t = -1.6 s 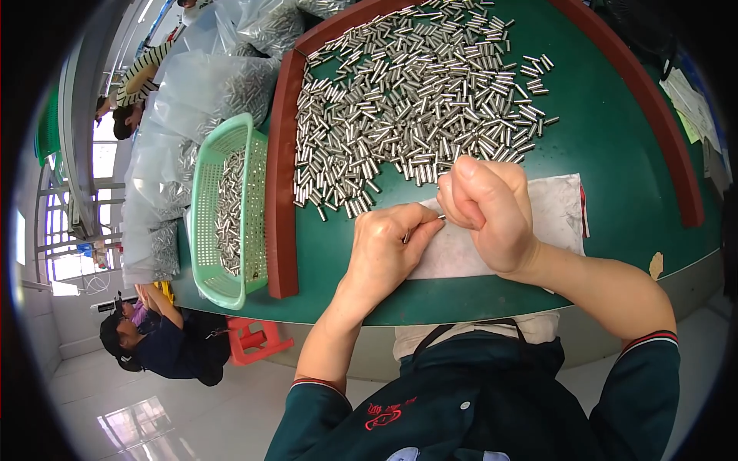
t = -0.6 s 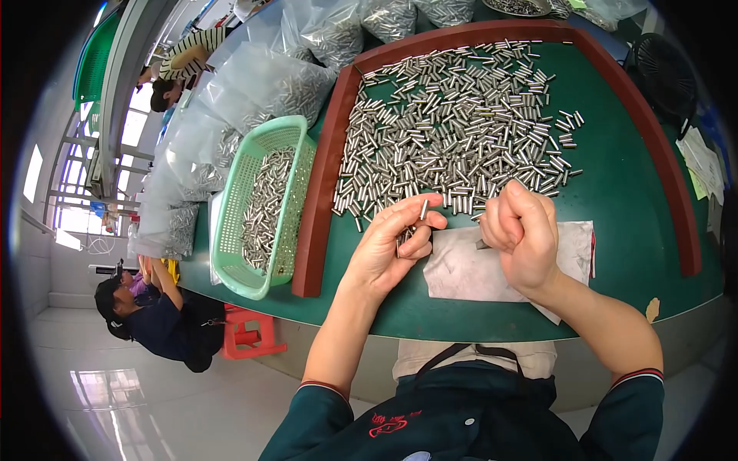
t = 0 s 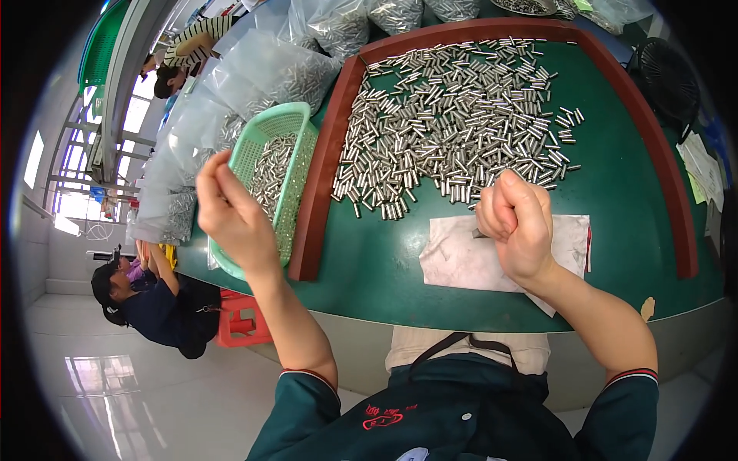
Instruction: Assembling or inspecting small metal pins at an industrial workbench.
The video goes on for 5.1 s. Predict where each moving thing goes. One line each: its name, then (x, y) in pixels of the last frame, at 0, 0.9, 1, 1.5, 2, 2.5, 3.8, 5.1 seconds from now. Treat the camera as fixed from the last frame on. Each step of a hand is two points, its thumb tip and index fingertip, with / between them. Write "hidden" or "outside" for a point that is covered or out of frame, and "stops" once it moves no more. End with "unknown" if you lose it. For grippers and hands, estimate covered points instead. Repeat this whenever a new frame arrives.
small steel pin: hidden (426, 196) (450, 218) (466, 230) (465, 232) (466, 232) hidden hidden
left hand: (228, 165)/(233, 154) (418, 201)/(418, 195) (436, 220)/(434, 214) (454, 236)/(451, 231) (454, 236)/(453, 231) (456, 235)/(455, 230) (374, 173)/(394, 183) (452, 236)/(445, 233)

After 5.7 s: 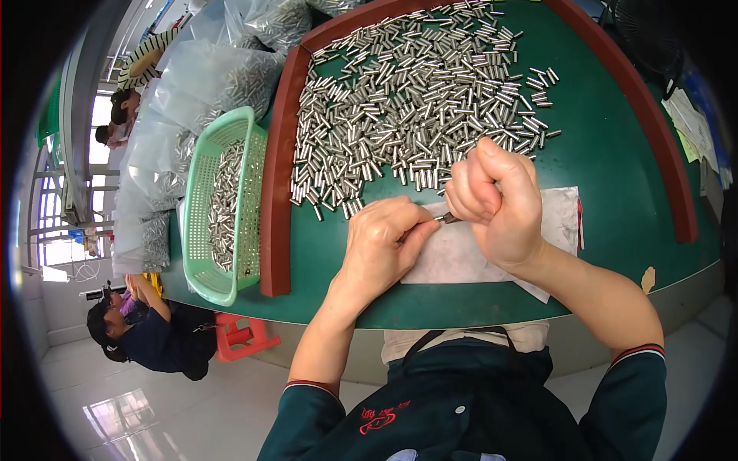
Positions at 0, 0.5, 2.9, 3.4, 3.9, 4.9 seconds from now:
small steel pin: hidden hidden (384, 190) (386, 198) (390, 200) (369, 195)
left hand: (429, 227)/(420, 225) (431, 226)/(420, 227) (379, 200)/(373, 193) (378, 209)/(369, 199) (382, 208)/(372, 202) (358, 194)/(367, 188)

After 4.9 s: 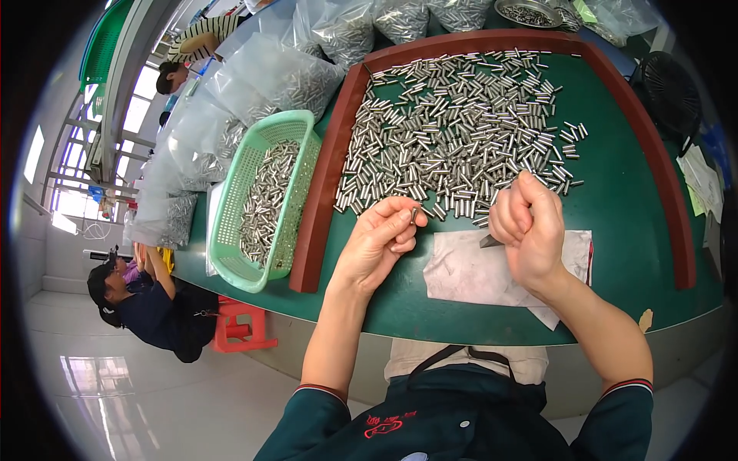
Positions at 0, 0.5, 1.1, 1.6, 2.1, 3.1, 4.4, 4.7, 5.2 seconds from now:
small steel pin: (428, 211) (428, 211) (428, 211) (427, 215) (417, 211) (470, 252) (469, 250) (436, 225) hidden
left hand: (404, 212)/(412, 208) (400, 208)/(415, 201) (407, 210)/(409, 214) (421, 222)/(418, 212) (411, 214)/(414, 218) (459, 258)/(453, 255) (462, 257)/(454, 256) (434, 228)/(438, 228) (400, 201)/(415, 223)

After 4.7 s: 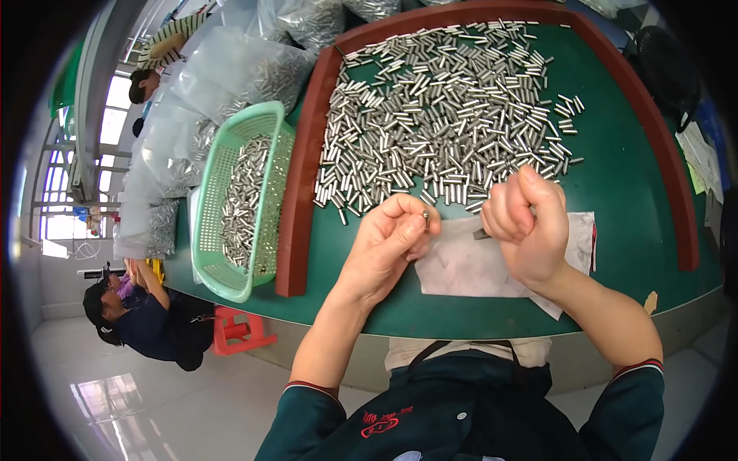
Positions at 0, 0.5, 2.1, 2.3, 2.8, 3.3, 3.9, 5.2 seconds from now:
small steel pin: hidden hidden (408, 208) (441, 223) (473, 247) (470, 246) (467, 243) hidden
left hand: (423, 219)/(428, 218) (383, 192)/(402, 214) (400, 205)/(415, 205) (428, 221)/(431, 223) (464, 254)/(459, 248) (458, 253)/(452, 251) (457, 247)/(451, 247) (419, 216)/(414, 212)
right hand: (525, 167)/(531, 227) (522, 165)/(528, 223) (518, 161)/(527, 218) (519, 160)/(527, 217) (528, 165)/(532, 228) (522, 173)/(530, 236) (515, 185)/(522, 245) (514, 173)/(526, 229)

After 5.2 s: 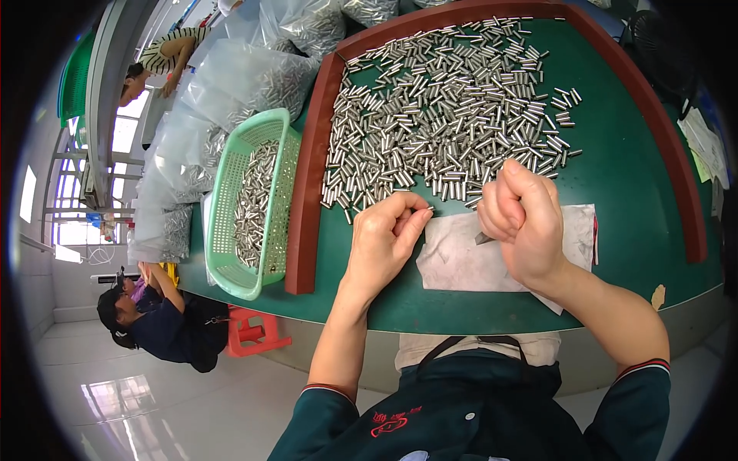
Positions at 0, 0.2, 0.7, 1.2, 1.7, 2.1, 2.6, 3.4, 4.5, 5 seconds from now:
small steel pin: (430, 209) (433, 210) (405, 199) (437, 221) (463, 239) (468, 237) (467, 238) (439, 221) hidden hidden
small steel pin: hidden hidden hidden hidden hidden hidden hidden hidden (431, 213) (465, 235)
left hand: (421, 214)/(416, 211) (425, 215)/(420, 212) (395, 197)/(403, 197) (427, 213)/(430, 216) (463, 245)/(457, 235) (458, 243)/(452, 242) (457, 244)/(451, 242) (436, 226)/(434, 228) (422, 221)/(416, 216) (455, 242)/(449, 238)

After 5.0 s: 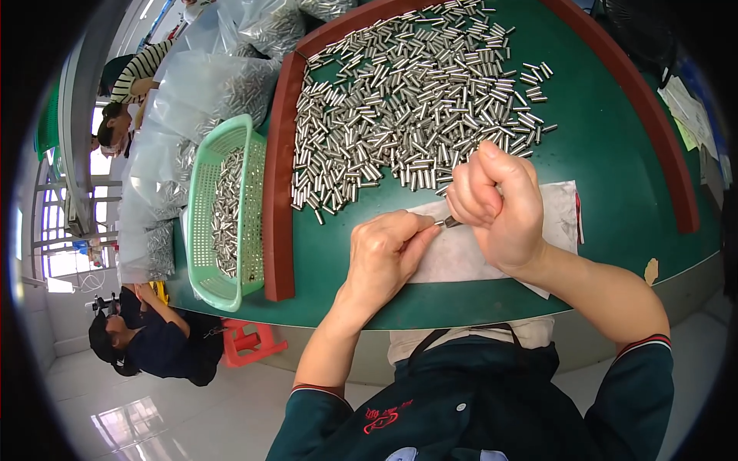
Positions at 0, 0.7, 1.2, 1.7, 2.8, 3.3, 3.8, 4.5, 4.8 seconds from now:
small steel pin: (439, 224) (439, 223) (439, 224) (388, 200) (373, 198) hidden hidden hidden hidden
small steel pin: hidden hidden hidden hidden hidden (369, 183) (374, 182) (388, 196) (393, 195)
left hand: (430, 232)/(423, 229) (431, 233)/(424, 230) (431, 233)/(426, 232) (380, 206)/(386, 204) (364, 194)/(373, 184) (338, 183)/(355, 203) (376, 190)/(369, 187) (382, 201)/(384, 193) (385, 202)/(390, 195)
right hand: (485, 142)/(498, 208) (482, 145)/(494, 213) (460, 177)/(475, 226) (477, 152)/(493, 214) (480, 140)/(497, 200) stops

